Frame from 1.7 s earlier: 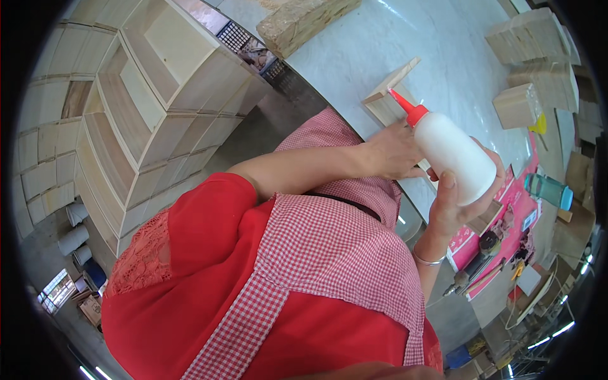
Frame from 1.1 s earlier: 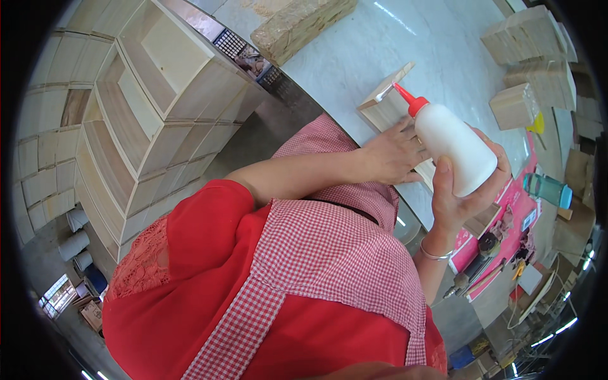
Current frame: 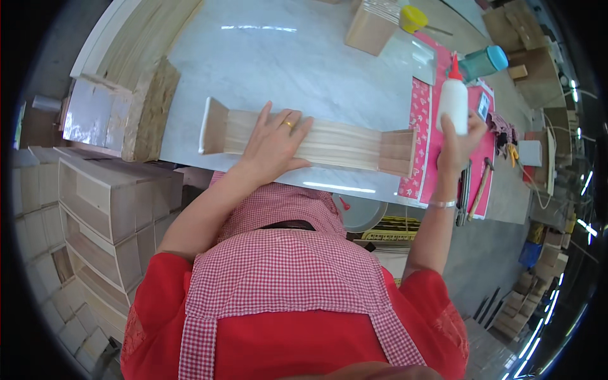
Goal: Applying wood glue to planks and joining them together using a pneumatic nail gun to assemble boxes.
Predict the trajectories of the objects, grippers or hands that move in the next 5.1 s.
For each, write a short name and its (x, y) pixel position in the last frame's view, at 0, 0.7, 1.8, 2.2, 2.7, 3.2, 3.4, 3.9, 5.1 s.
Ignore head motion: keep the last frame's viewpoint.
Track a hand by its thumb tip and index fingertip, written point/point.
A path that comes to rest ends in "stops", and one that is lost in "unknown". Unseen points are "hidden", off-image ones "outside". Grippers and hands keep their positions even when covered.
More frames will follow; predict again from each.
white glue bottle with red nozzle: (453, 103) (427, 102) (427, 102) (427, 102) (428, 98) (465, 145) (445, 154) (441, 147) (437, 94)
wooden box frame: (309, 142) (276, 186) (298, 131) (277, 136) (275, 134) (275, 132) hidden hidden (286, 145)
left hand: (305, 162)/(308, 121) (287, 209)/(280, 161) (290, 155)/(292, 110) (272, 159)/(274, 115) (278, 160)/(276, 112) (308, 160)/(309, 117) unknown
right hand: (444, 113)/(462, 115) (438, 91)/(439, 75) (463, 127)/(470, 117) (396, 68)/(406, 58) (418, 100)/(434, 102) (475, 151)/(480, 141) (459, 157)/(464, 144) (449, 146)/(458, 135) (432, 92)/(449, 103)

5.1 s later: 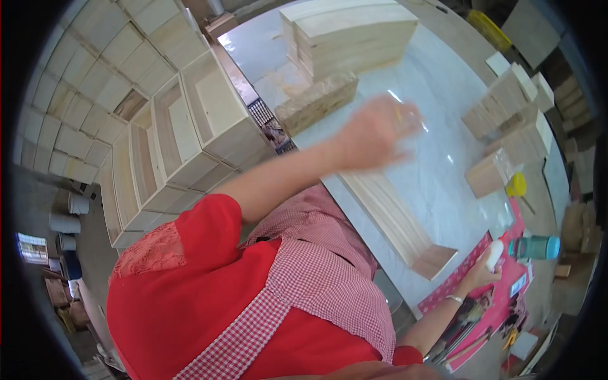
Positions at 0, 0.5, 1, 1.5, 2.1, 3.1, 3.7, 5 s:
long light wooden plank: (351, 21) (358, 16) (444, 102) (457, 193) (438, 211) (418, 209) (423, 213) (410, 203)
pneumatic nail gun: (456, 330) (456, 330) (456, 330) (456, 330) (456, 330) (456, 330) (456, 330) (465, 318)
left hand: (403, 156)/(418, 126) (341, 33)/(327, 17) (390, 59)/(397, 62) (451, 228)/(500, 197) (428, 245)/(469, 212) (410, 253)/(450, 227) (409, 251)/(449, 225) (416, 252)/(450, 226)
right hand: (492, 251)/(497, 268) (485, 271)/(489, 277) (503, 233)/(506, 223) (478, 247)/(473, 231) (420, 270)/(458, 249) (402, 251)/(441, 227) (402, 253)/(451, 231) (453, 313)/(471, 320)

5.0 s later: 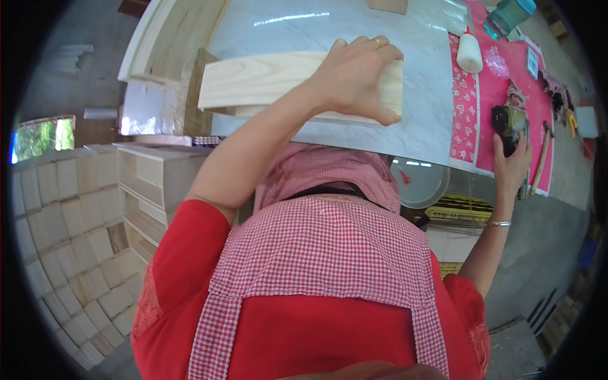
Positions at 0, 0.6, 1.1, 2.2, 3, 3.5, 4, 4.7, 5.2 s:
wooden box frame: (304, 107) (300, 110) (300, 112) (305, 109) (301, 112) (299, 111) (298, 108) (294, 108) (320, 101)
long light wooden plank: (302, 83) (299, 75) (299, 73) (303, 79) (302, 76) (302, 76) (301, 75) (298, 75) (319, 73)
pneumatic nail gun: (511, 133) (523, 121) (486, 109) (495, 121) (473, 110) (471, 99) (470, 56) (472, 52) (530, 110)
left hand: (387, 113)/(394, 59) (395, 107)/(400, 53) (400, 109)/(405, 54) (392, 110)/(394, 55) (395, 112)/(400, 54) (396, 111)/(398, 56) (397, 112)/(387, 62) (398, 112)/(391, 69) (334, 113)/(323, 89)
right hand: (496, 137)/(519, 129) (510, 139)/(519, 139) (479, 142)/(484, 111) (487, 142)/(499, 121) (469, 145)/(482, 112) (465, 139)/(475, 104) (465, 81)/(474, 57) (470, 79)/(479, 54) (523, 132)/(530, 107)

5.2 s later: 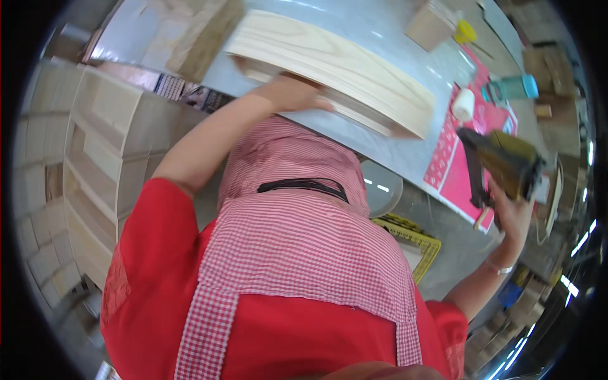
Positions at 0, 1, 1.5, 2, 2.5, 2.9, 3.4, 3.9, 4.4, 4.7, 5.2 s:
wooden box frame: (328, 93) (389, 122) (395, 121) (395, 118) (396, 121) (397, 121) (404, 123) (404, 124) (398, 106) (368, 94) (361, 91)
long light wooden plank: (334, 66) (409, 108) (415, 114) (414, 114) (415, 113) (415, 112) (422, 120) (423, 124) (409, 89) (384, 70) (375, 67)
pneumatic nail gun: (502, 166) (458, 82) (421, 56) (435, 59) (435, 36) (421, 28) (442, 63) (426, 74) (504, 88) (505, 153) (475, 164)
left hand: (334, 109)/(329, 83) (347, 49)/(345, 59) (350, 55)/(356, 60) (336, 109)/(354, 48) (338, 107)/(355, 51) (338, 110)/(355, 52) (351, 97)/(342, 50) (341, 84)/(342, 53) (330, 72)/(331, 49) (306, 49)/(294, 53) (302, 35)/(283, 44)
right hand: (493, 180)/(504, 164) (460, 128)/(474, 88) (430, 103)/(437, 68) (446, 112)/(451, 72) (442, 77)/(452, 43) (429, 60)/(437, 41) (449, 113)/(457, 82) (438, 121)/(438, 88) (498, 112)/(506, 111) (493, 168)/(507, 157) (467, 174)/(481, 167)

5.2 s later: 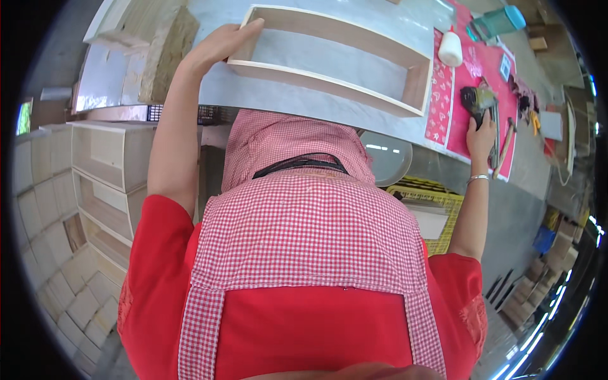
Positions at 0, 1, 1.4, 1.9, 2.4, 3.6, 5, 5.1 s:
white glue bottle with red nozzle: (450, 48) (450, 48) (465, 53) (366, 42) (312, 47) (355, 7) (476, 89) (478, 97)
wooden box frame: (334, 62) (338, 47) stops
long light wooden plank: (342, 33) (343, 18) stops
left hand: (257, 26)/(246, 40) (233, 17)/(243, 24) (275, 67)/(274, 62) (338, 93)/(349, 78) (336, 108)/(345, 91) (336, 105)/(342, 87) (328, 108)/(332, 86) (327, 107)/(331, 85)
right hand: (474, 121)/(488, 112) (448, 46)/(455, 48) (459, 57)/(471, 70) (387, 42)/(392, 26) (322, 60)/(334, 19) (360, 17)/outside (478, 93)/(496, 84) (478, 102)/(497, 91)

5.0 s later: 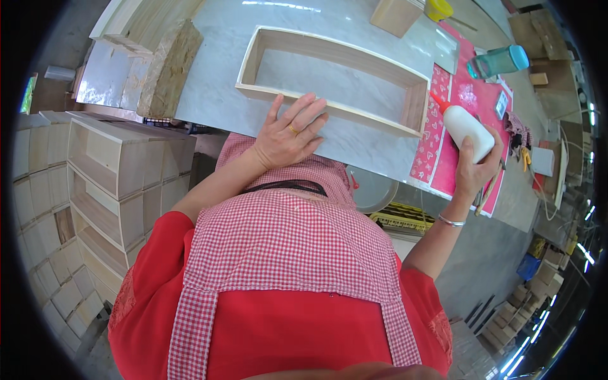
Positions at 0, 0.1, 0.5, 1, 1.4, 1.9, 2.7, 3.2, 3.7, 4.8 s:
white glue bottle with red nozzle: (466, 132) (466, 141) (460, 171) (313, 94) (340, 101) (420, 145) (464, 158) (445, 84) hidden hidden
left hand: (318, 138)/(324, 118) (317, 137)/(324, 117) (317, 137)/(323, 116) (324, 143)/(326, 126) (323, 148)/(326, 130) (316, 155)/(320, 135) (309, 153)/(312, 132) (292, 148)/(300, 131) (284, 152)/(295, 137) (288, 151)/(299, 135)
right hand: (468, 136)/(487, 127) (466, 145)/(487, 135) (461, 175)/(482, 163) (315, 102)/(339, 69) (339, 105)/(363, 76) (423, 148)/(445, 132) (464, 159)/(480, 156) (448, 87)/(462, 95) (382, 235)/(381, 261) (393, 250)/(393, 263)

